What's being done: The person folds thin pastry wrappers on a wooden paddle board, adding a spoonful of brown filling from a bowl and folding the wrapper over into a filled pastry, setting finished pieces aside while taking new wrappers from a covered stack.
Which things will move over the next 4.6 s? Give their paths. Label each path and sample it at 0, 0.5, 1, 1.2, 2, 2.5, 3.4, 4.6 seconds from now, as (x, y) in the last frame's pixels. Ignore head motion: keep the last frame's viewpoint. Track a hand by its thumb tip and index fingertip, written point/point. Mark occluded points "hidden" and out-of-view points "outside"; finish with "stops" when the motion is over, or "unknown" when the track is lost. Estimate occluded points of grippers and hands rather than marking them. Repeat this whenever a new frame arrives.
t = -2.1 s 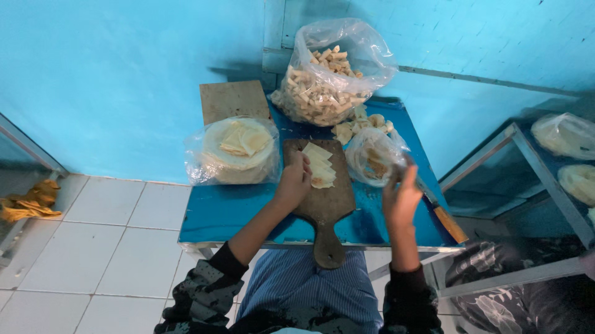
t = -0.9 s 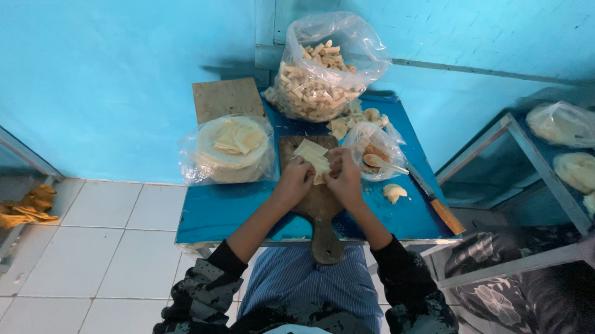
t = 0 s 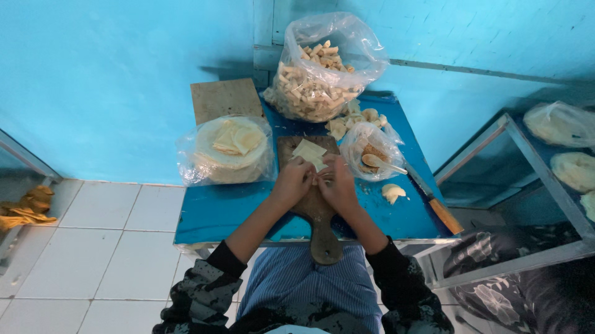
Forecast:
thin pale pastry wrapper: (316, 174) (313, 173) (314, 168) (313, 169) (312, 172) (313, 172) (311, 168) (315, 157)
left hand: (311, 175)/(312, 173) (313, 185)/(310, 177) (308, 172)/(310, 165) (306, 172)/(309, 171) (305, 176)/(304, 174) (307, 173)/(307, 171) (306, 166)/(304, 164) (314, 161)/(310, 143)
right hand: (317, 179)/(325, 161) (320, 178)/(318, 160) (320, 173)/(319, 151) (319, 173)/(315, 154) (316, 175)/(319, 155) (318, 173)/(319, 160) (315, 167)/(315, 158) (322, 159)/(328, 139)

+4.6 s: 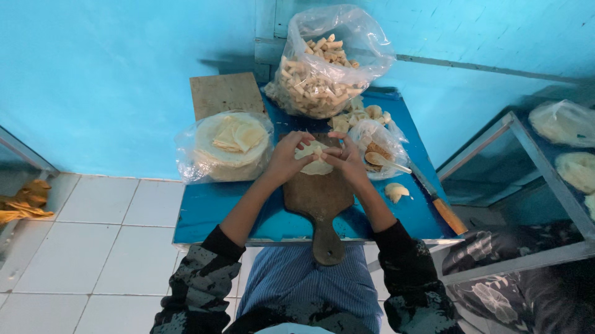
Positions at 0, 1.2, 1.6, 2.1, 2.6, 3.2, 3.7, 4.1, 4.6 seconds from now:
left hand: (315, 158)/(311, 139) (312, 150)/(315, 147) (315, 155)/(313, 151) (311, 156)/(309, 153) (311, 150)/(314, 148) (312, 153)/(315, 148) stops
right hand: (324, 157)/(330, 136) (321, 158)/(336, 133) (323, 157)/(334, 140) (330, 153)/(337, 138) (333, 164)/(319, 147) (322, 161)/(333, 134) stops

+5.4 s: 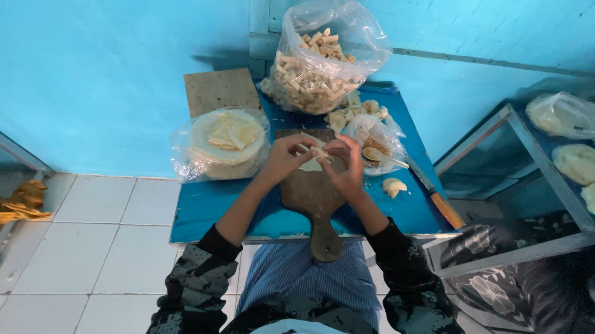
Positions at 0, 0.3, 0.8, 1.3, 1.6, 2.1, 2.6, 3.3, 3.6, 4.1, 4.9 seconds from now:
thin pale pastry wrapper: (318, 151) (318, 151) (320, 149) (319, 151) (319, 151) (335, 157) hidden hidden hidden hidden hidden
left hand: (315, 154)/(315, 146) (317, 160)/(318, 146) (317, 153)/(317, 142) (314, 157)/(316, 146) (316, 152)/(316, 142) (313, 152)/(310, 134) (316, 151)/(314, 139) (304, 166)/(292, 150) (300, 163)/(296, 149) stops
right hand: (319, 159)/(338, 135) (323, 155)/(342, 132) (324, 156)/(341, 134) (323, 157)/(337, 132) (320, 161)/(334, 134) (329, 162)/(331, 134) (366, 80)/(377, 39) (396, 160)/(399, 145) (395, 146)/(398, 135) (388, 152)/(400, 140) (395, 156)/(403, 144)

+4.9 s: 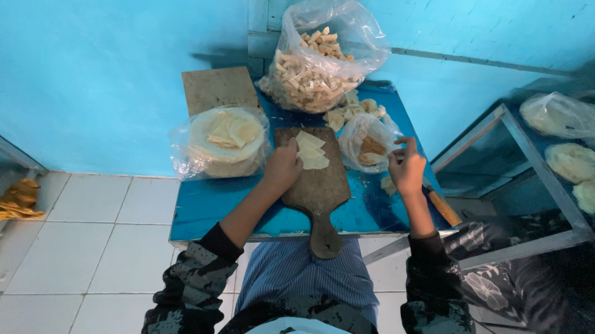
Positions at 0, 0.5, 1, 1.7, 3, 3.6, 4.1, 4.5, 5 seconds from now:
small pale plastic spoon: (380, 159) (383, 156) (327, 155) (383, 147) (381, 153) stops
left hand: (298, 159)/(296, 149) (299, 159)/(296, 148) (300, 155)/(296, 145) (306, 158)/(306, 149) (308, 159)/(306, 150) (306, 161)/(306, 160) stops
right hand: (392, 155)/(400, 143) (393, 154)/(406, 142) (335, 154)/(340, 145) (396, 147)/(406, 128) (316, 161)/(320, 141) (318, 170)/(314, 144) (315, 166)/(314, 143) (314, 157)/(315, 131) (313, 159)/(313, 134)

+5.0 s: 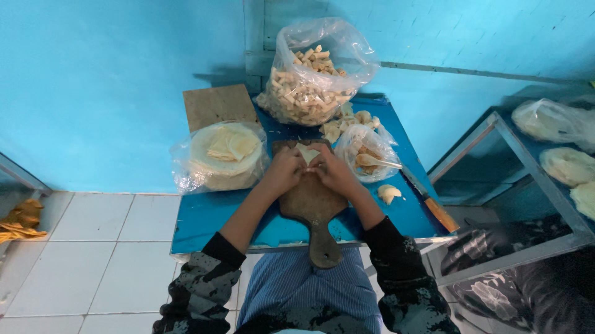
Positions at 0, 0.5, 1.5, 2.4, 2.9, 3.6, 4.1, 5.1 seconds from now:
thin pale pastry wrapper: (309, 164) (307, 164) (304, 159) (305, 149) (320, 142) hidden hidden hidden
left hand: (301, 172)/(302, 170) (298, 166)/(302, 165) (298, 163)/(298, 159) (295, 154)/(296, 140) (305, 150)/(296, 134) (308, 155)/(301, 142) (303, 167)/(293, 154) (294, 162)/(293, 150)
right hand: (312, 170)/(310, 147) (313, 167)/(310, 145) (308, 164)/(304, 147) (303, 148)/(318, 117) (316, 143)/(327, 125) (365, 109)/(378, 84) (388, 162)/(393, 149) (397, 157)/(408, 146)

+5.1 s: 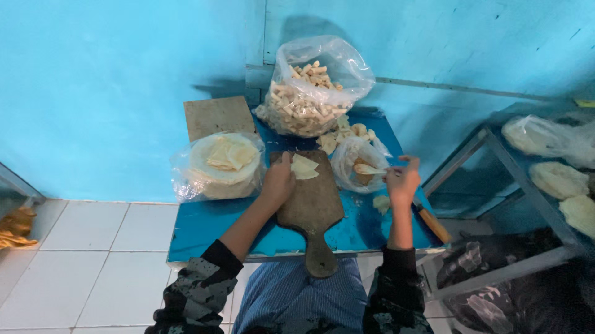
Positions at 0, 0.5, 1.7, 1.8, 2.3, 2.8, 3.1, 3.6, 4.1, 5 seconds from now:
small pale plastic spoon: (376, 171) (324, 169) (373, 174) stops
left hand: (291, 172)/(290, 161) (293, 169)/(289, 160) (298, 172)/(300, 169) (298, 171)/(300, 169) (293, 171)/(294, 166) (293, 173)/(294, 166) (295, 173)/(294, 166) (294, 176)/(296, 174) (294, 176)/(294, 174) (294, 168)/(295, 168)
right hand: (392, 169)/(402, 158) (336, 164)/(345, 154) (340, 165)/(345, 153) (324, 169)/(326, 156) (319, 172)/(320, 155) (305, 174)/(313, 152) (305, 175)/(306, 157) (306, 178)/(307, 153) (301, 182)/(306, 153) (309, 169)/(304, 145)

